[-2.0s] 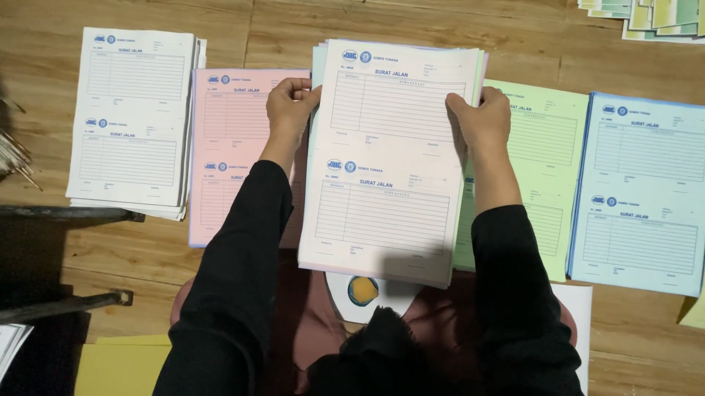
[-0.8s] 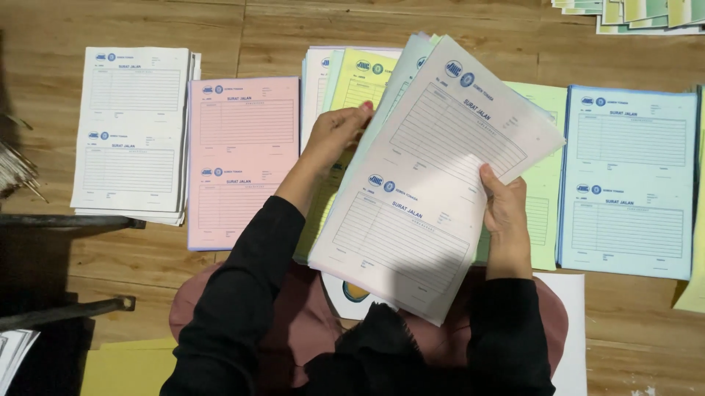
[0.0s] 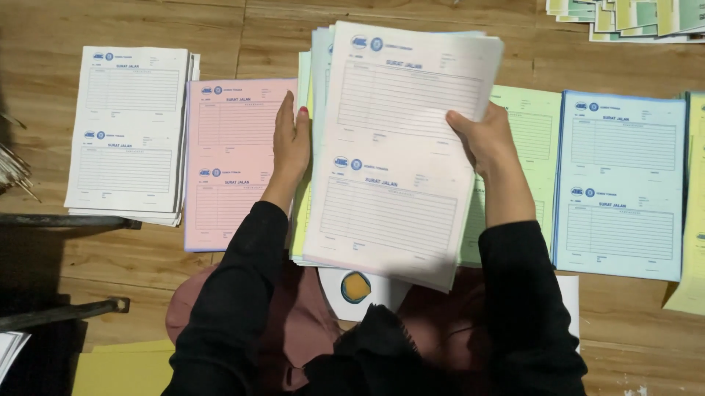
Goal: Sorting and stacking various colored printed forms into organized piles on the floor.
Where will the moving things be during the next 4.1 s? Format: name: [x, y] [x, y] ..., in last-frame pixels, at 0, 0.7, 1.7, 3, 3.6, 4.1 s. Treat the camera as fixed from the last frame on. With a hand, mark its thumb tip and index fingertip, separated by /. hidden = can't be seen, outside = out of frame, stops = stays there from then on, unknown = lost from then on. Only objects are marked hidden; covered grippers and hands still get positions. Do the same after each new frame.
thick bundle of collated forms: [399, 154] [377, 149] [375, 152] [379, 155] [386, 151] [371, 157]
left hand: [300, 108]/[289, 94] [306, 109]/[304, 100] [281, 75]/[267, 64] [346, 133]/[304, 86] [371, 244]/[327, 178] [344, 298]/[339, 279]
right hand: [450, 116]/[465, 102] [433, 96]/[450, 66] [473, 80]/[492, 60] [453, 63]/[469, 41] [475, 123]/[478, 94] [419, 318]/[413, 293]

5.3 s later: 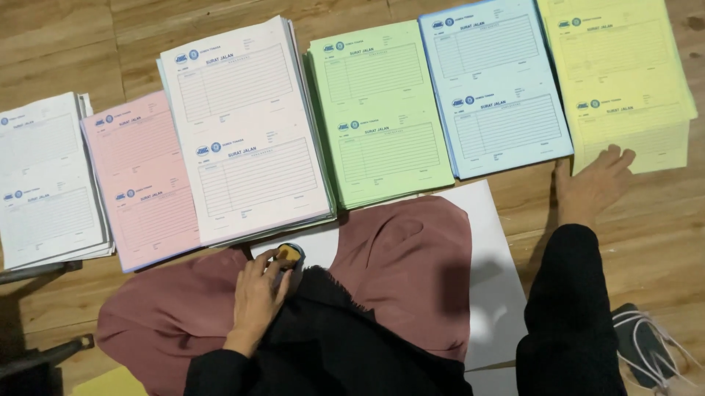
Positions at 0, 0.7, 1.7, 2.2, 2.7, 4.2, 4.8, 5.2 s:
yellow form sheet: [619, 77] [510, 91] [500, 107] [369, 110] [377, 137] [372, 130] [249, 115] [110, 98]
blue form sheet: [496, 88] [496, 88] [454, 103] [331, 126] [341, 143] [427, 120] [449, 77] [198, 124]
green form sheet: [380, 116] [380, 116] [380, 116] [380, 116] [380, 116] [372, 133] [390, 106] [124, 59]
left hand: [289, 276]/[285, 263] [288, 274]/[287, 261] [290, 282]/[289, 269] [288, 285]/[284, 277] [295, 285]/[286, 280] [260, 286]/[250, 287] [92, 239]/[78, 222] [82, 235]/[76, 229]
right hand: [561, 163]/[604, 155] [470, 155]/[468, 153] [500, 162]/[499, 158] [364, 177]/[359, 177] [368, 200]/[373, 192] [403, 152]/[415, 148] [452, 142]/[466, 130] [197, 160]/[171, 153]

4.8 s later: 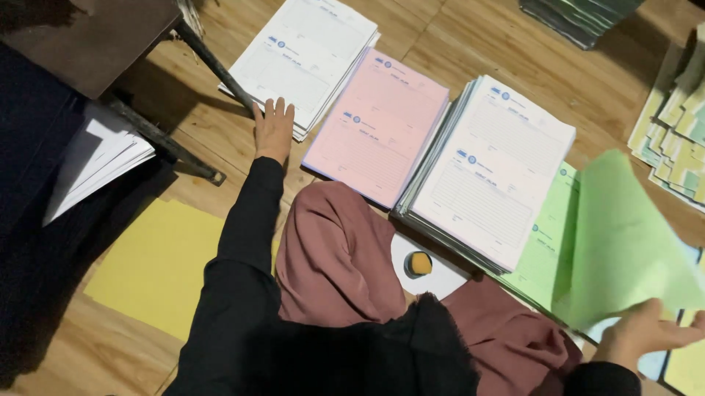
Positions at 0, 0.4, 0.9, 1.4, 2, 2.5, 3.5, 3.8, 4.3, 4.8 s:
yellow form sheet: [565, 176] [554, 109] [502, 135] [540, 182] stops
blue form sheet: [677, 259] [508, 146] [483, 154] [570, 178] [570, 178] [570, 178] [570, 178] [570, 178] hidden hidden
green form sheet: [622, 242] [574, 93] hidden hidden hidden hidden hidden hidden hidden hidden
white form sheet: [300, 61] [294, 55] [301, 53] [523, 102] [425, 101] [361, 128] [334, 106] [498, 63] [502, 154] [513, 152]
pink form sheet: [377, 126] [377, 126] [377, 126] [377, 126] [377, 126] [377, 126] [375, 126] [510, 82] [543, 160] [551, 152]
yellow form sheet: [690, 369] [690, 369] [690, 369] [690, 369] [690, 369] [690, 369] [690, 369] [690, 369] [690, 369] outside
left hand: [282, 126]/[288, 107] [271, 114]/[273, 107] [282, 92]/[276, 89] [523, 172]/[553, 170] [429, 118]/[426, 122] [365, 197]/[371, 186] [347, 135]/[335, 132] [517, 119]/[541, 107] [495, 234]/[532, 223] [499, 230]/[531, 224]
right hand: [652, 304]/[680, 306] [523, 177]/[511, 158] [431, 201]/[437, 181] [537, 263]/[547, 249] [573, 293]/[583, 280] [555, 286]/[553, 277] [554, 284]/[546, 279] [562, 290]/[558, 282] [662, 327]/[670, 319] [680, 361]/[686, 354]

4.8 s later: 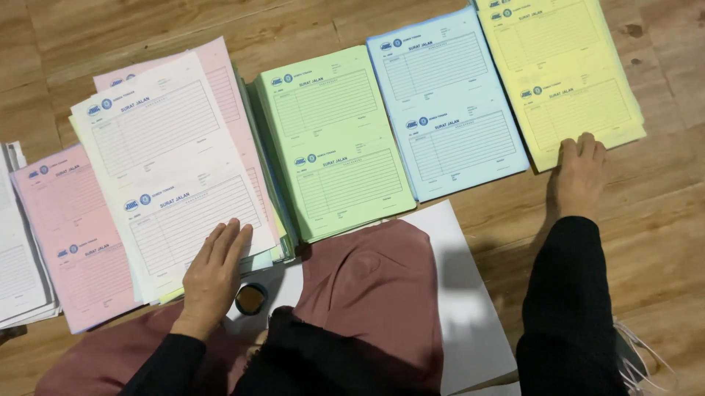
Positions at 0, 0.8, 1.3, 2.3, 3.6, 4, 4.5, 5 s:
white form sheet: [173, 171] [174, 171] [180, 170] [217, 162] stops
pink form sheet: [228, 116] [233, 123] [241, 119] [273, 105] stops
yellow form sheet: [560, 72] [486, 95] [468, 124] [368, 148] [375, 129] [377, 125] [375, 140] [378, 140]
blue form sheet: [446, 102] [446, 102] [424, 154] [310, 92] [374, 157] [377, 152] [368, 161] [366, 151]
green form sheet: [336, 141] [336, 141] [336, 141] [336, 141] [361, 193] [362, 187] [354, 195] [361, 191]
white form sheet: [16, 242] [16, 242] [16, 242] [16, 242] [9, 220] outside [89, 240] [92, 255]
left hand: [232, 255]/[245, 226] [234, 243]/[248, 221] [236, 246]/[247, 224] [55, 268]/[41, 250] [43, 284]/[35, 283] outside [178, 283]/[175, 268] [165, 284]/[156, 287]
right hand: [569, 158]/[567, 147] [457, 180]/[454, 171] [471, 180]/[471, 178] [354, 229]/[348, 215] [387, 189]/[400, 190] [388, 186]/[402, 187] [382, 192]/[394, 193] [386, 188]/[395, 186]

